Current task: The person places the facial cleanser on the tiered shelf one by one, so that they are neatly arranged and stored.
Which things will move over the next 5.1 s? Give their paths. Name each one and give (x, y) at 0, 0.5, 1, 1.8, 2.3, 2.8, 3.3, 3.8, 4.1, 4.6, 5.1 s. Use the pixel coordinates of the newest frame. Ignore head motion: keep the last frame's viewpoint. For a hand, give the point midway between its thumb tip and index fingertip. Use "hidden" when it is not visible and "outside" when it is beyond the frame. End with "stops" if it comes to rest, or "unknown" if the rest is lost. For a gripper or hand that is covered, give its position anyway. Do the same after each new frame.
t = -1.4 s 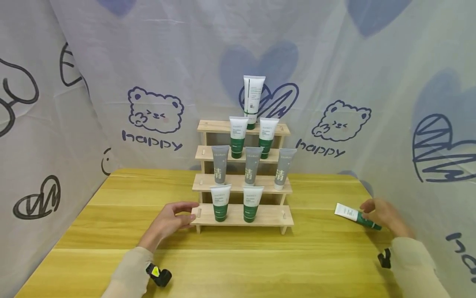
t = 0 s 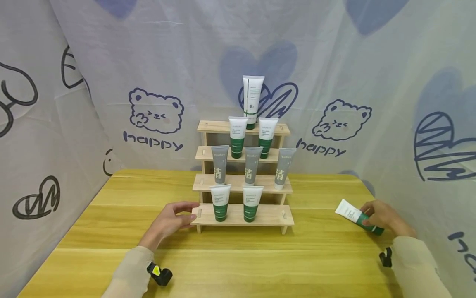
white and green cleanser tube: (358, 217) (352, 215) (338, 203) (315, 192) (311, 192) (304, 191) (296, 194) (290, 197) (288, 198) (285, 200) (283, 202)
right hand: (354, 215) (348, 212) (334, 204) (312, 193) (307, 192) (300, 190) (293, 193) (287, 195) (285, 195) (281, 197) (280, 197)

